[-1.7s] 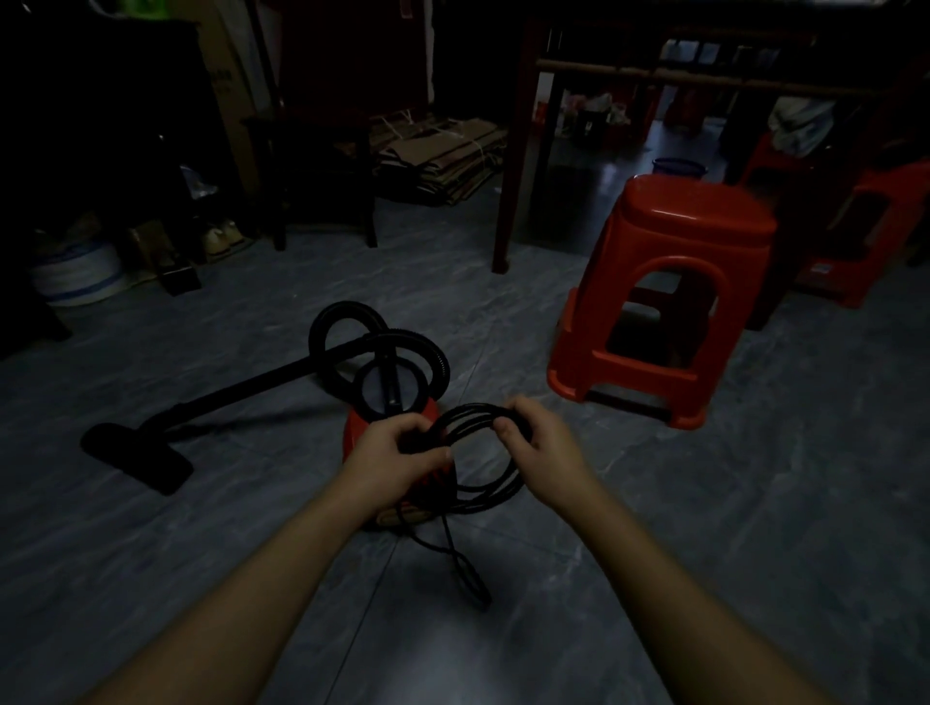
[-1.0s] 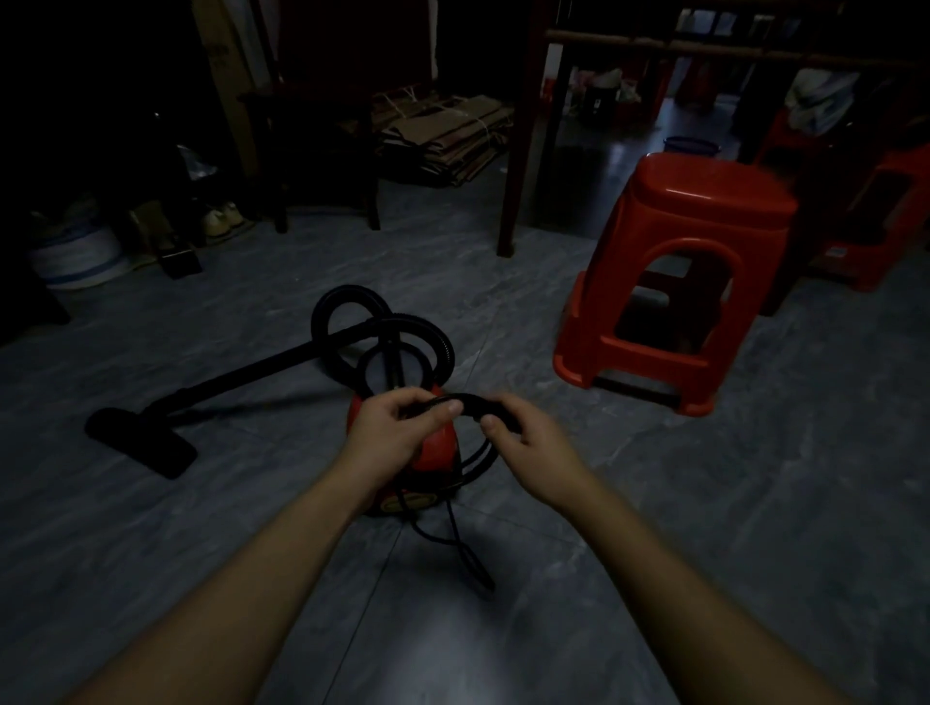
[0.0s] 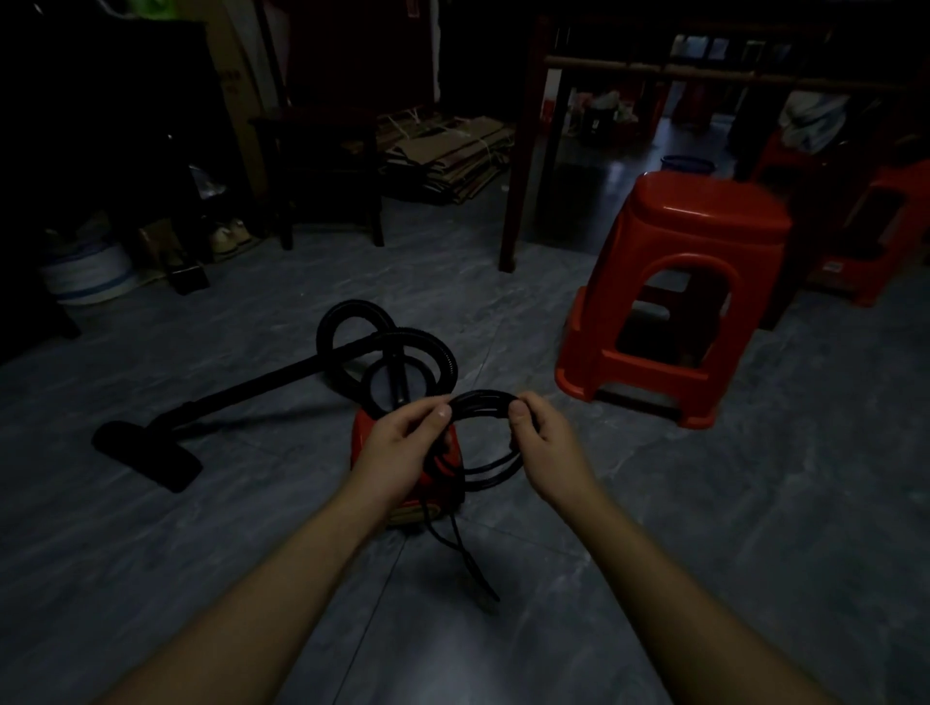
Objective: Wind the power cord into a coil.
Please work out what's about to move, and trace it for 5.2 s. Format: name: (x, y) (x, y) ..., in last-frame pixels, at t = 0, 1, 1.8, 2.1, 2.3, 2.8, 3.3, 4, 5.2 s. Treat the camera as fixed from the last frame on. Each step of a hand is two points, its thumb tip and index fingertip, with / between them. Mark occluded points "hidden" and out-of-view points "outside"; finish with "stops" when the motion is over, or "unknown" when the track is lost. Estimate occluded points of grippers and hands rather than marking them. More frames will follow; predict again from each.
black power cord: (475, 442) (476, 451) (477, 449) (482, 430) (473, 409) (474, 343) (455, 396) (459, 450) (468, 457)
left hand: (444, 406)/(457, 402) (458, 408)/(468, 430) (454, 399)/(469, 425) (449, 381)/(469, 413) (444, 355)/(462, 380) (443, 277)/(462, 309) (435, 340)/(449, 363) (453, 397)/(459, 406) (470, 409)/(479, 409)
right hand: (512, 400)/(495, 413) (502, 400)/(493, 424) (497, 397)/(489, 414) (513, 384)/(508, 408) (510, 368)/(505, 393) (520, 307)/(507, 330) (495, 369)/(477, 376) (472, 397)/(460, 417) (471, 415)/(472, 425)

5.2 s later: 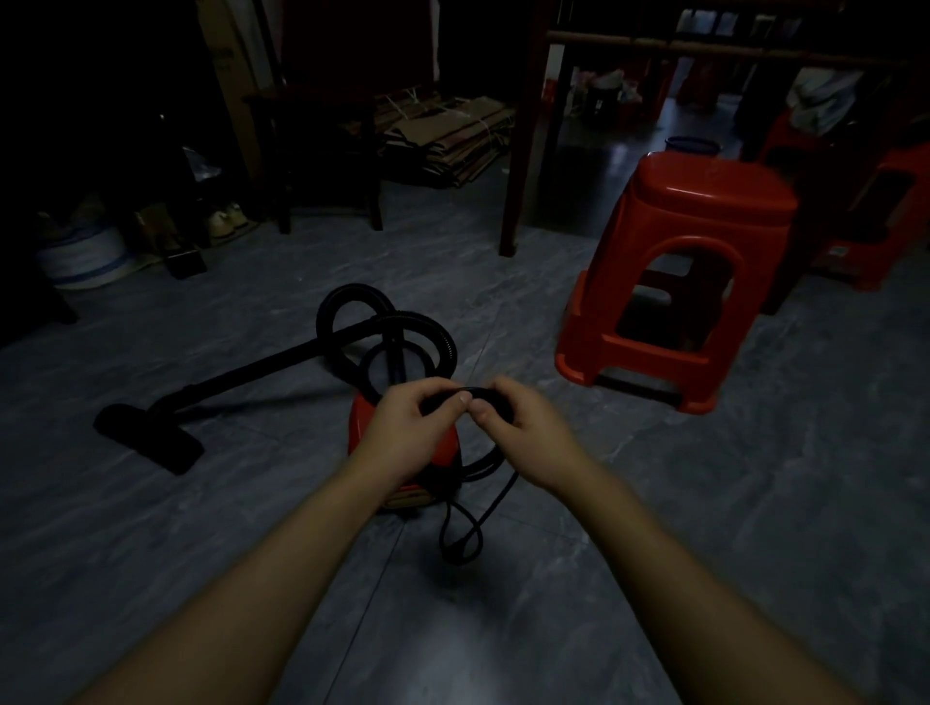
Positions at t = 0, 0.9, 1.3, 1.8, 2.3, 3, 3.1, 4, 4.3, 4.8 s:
black power cord: (465, 439) (509, 409) (503, 400) (505, 406) (522, 411) (518, 421) (516, 430) (484, 491) (488, 470) (488, 456)
left hand: (467, 392)/(477, 391) (508, 470)/(511, 466) (526, 498)/(519, 464) (513, 498)/(515, 488) (488, 473)/(495, 464) (476, 453)/(482, 443) (469, 444)/(465, 434) (477, 463)/(457, 437) (470, 447)/(459, 404) (462, 401)/(448, 392)
right hand: (468, 397)/(469, 407) (537, 365)/(532, 381) (537, 355)/(525, 372) (539, 362)/(527, 377) (552, 366)/(544, 382) (539, 380)/(535, 400) (535, 385)/(532, 405) (463, 459)/(481, 466) (475, 438)/(485, 446) (479, 425)/(487, 437)

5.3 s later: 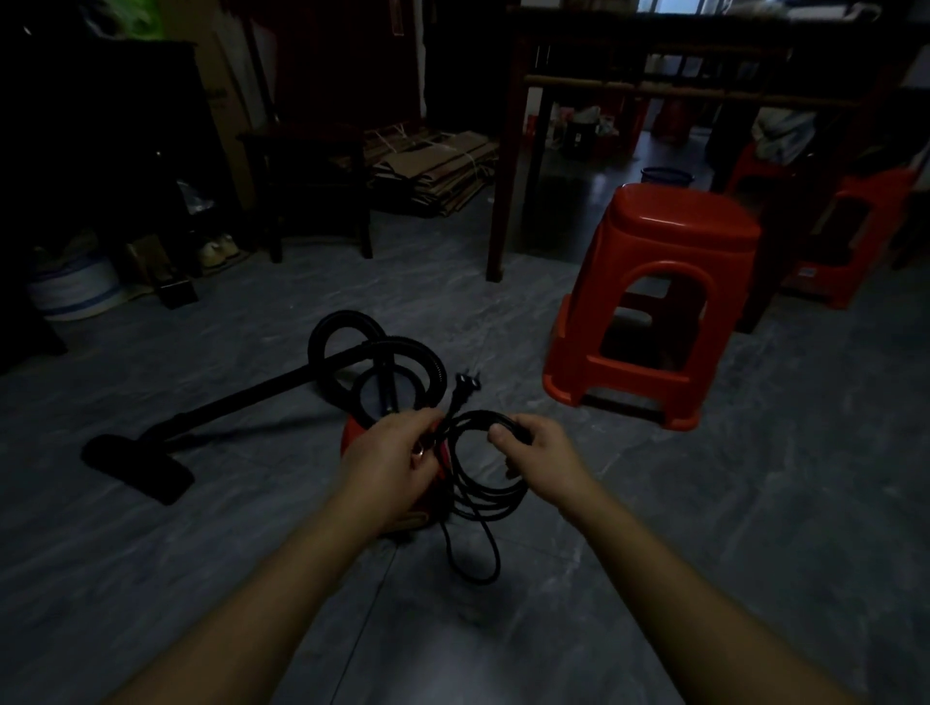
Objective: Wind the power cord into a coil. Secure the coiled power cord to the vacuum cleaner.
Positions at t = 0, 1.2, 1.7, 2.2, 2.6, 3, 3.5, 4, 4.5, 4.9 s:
black power cord: (484, 465) (481, 465) (460, 496) (472, 457) (478, 430) (459, 446) (482, 454) (457, 466) (436, 470) (404, 504)
left hand: (436, 452)/(446, 412) (461, 440)/(473, 415) (458, 464)/(475, 440) (460, 440)/(456, 436) (454, 414)/(457, 419) (440, 408)/(453, 413) (466, 451)/(465, 435) (449, 435)/(455, 411) (423, 460)/(424, 442) (396, 479)/(410, 463)
right hand: (492, 425)/(489, 437) (491, 425)/(485, 433) (471, 456)/(468, 438) (487, 419)/(489, 431) (507, 408)/(504, 417) (492, 431)/(487, 422) (496, 411)/(491, 417) (483, 433)/(475, 424) (461, 433)/(454, 435) (426, 470)/(419, 449)

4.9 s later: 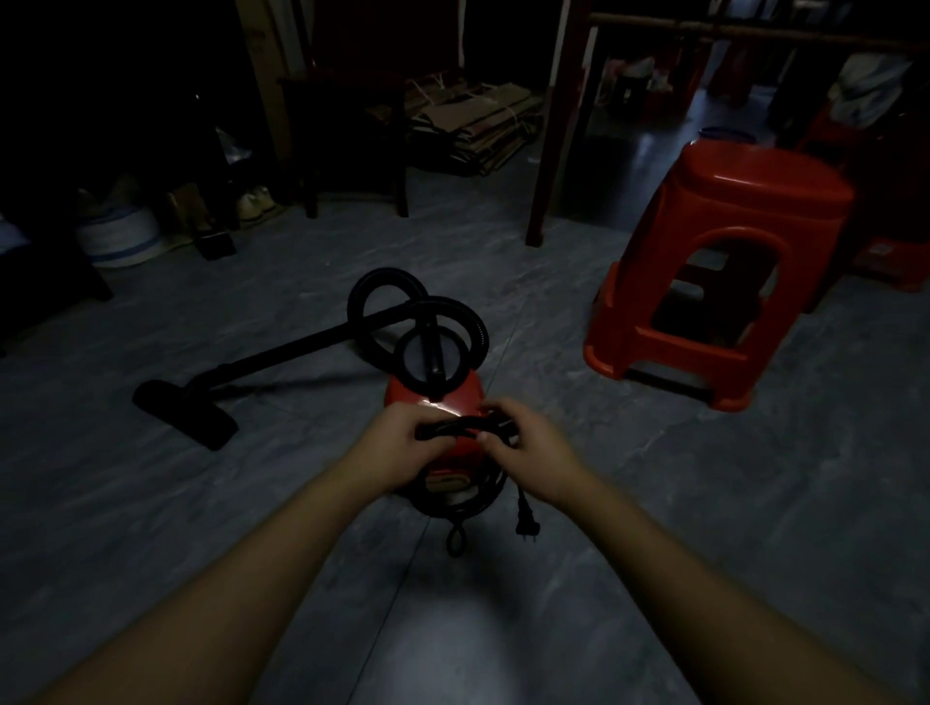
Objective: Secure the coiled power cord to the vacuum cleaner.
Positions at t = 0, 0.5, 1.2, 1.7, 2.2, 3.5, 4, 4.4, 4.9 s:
black power cord: (458, 467) (440, 463) (475, 434) (485, 426) (454, 473) (445, 476) (454, 490) (449, 489) (446, 490)
left hand: (450, 441)/(465, 426) (449, 431)/(460, 414) (464, 387)/(464, 390) (470, 382)/(470, 380) (443, 423)/(450, 419) (428, 435)/(432, 435) (434, 479)/(439, 459) (430, 475)/(427, 461) (424, 473)/(420, 463)
right hand: (482, 434)/(475, 413) (464, 440)/(457, 428) (494, 413)/(488, 407) (505, 404)/(505, 407) (478, 429)/(467, 445) (459, 436)/(460, 452) (475, 464)/(472, 466) (469, 465)/(476, 462) (467, 468)/(476, 462)

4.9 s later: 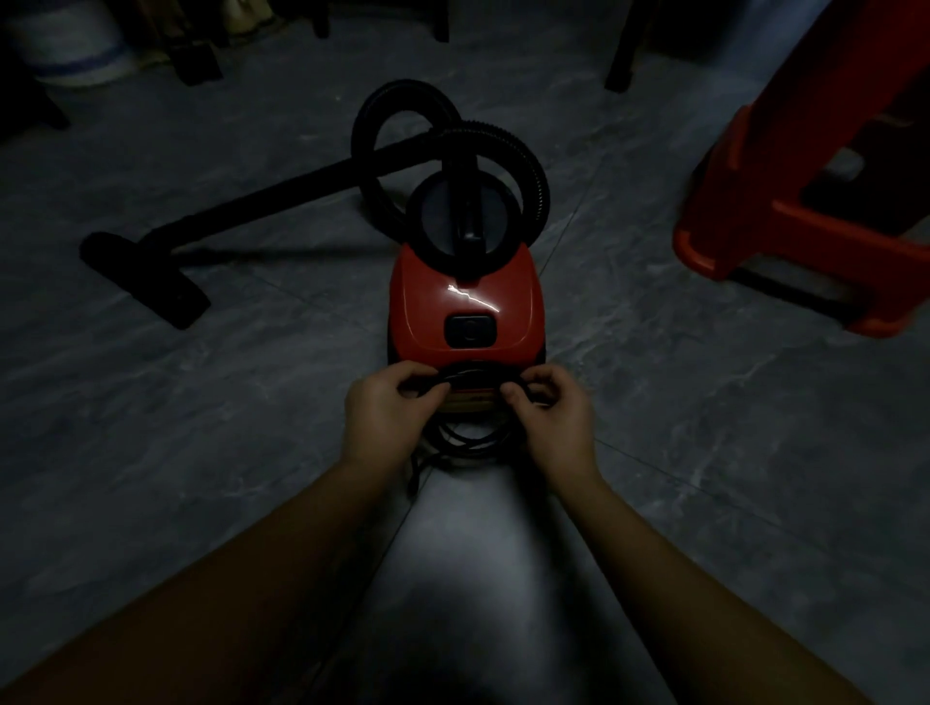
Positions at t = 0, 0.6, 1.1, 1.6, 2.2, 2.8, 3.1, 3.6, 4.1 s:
left hand: (444, 385)/(438, 371) (449, 409)/(438, 389) (440, 388)/(435, 371) (446, 404)/(434, 373) (431, 389)/(424, 377) (430, 386)/(434, 400) (431, 384)/(431, 400) (437, 386)/(433, 378) (445, 383)/(441, 382)

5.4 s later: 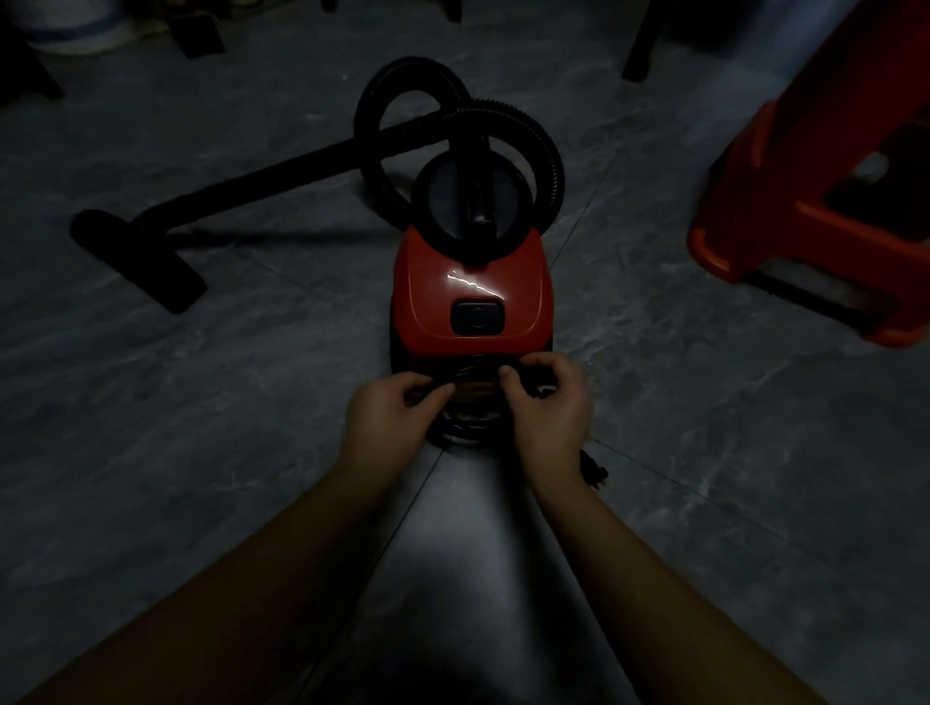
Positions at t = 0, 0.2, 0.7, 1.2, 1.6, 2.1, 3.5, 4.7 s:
left hand: (447, 385)/(442, 383) (446, 380)/(442, 383) (453, 409)/(434, 386) (437, 389)/(434, 382) (438, 384)/(429, 371) (436, 399)/(429, 383) (425, 393)/(424, 380) (445, 354)/(430, 370)

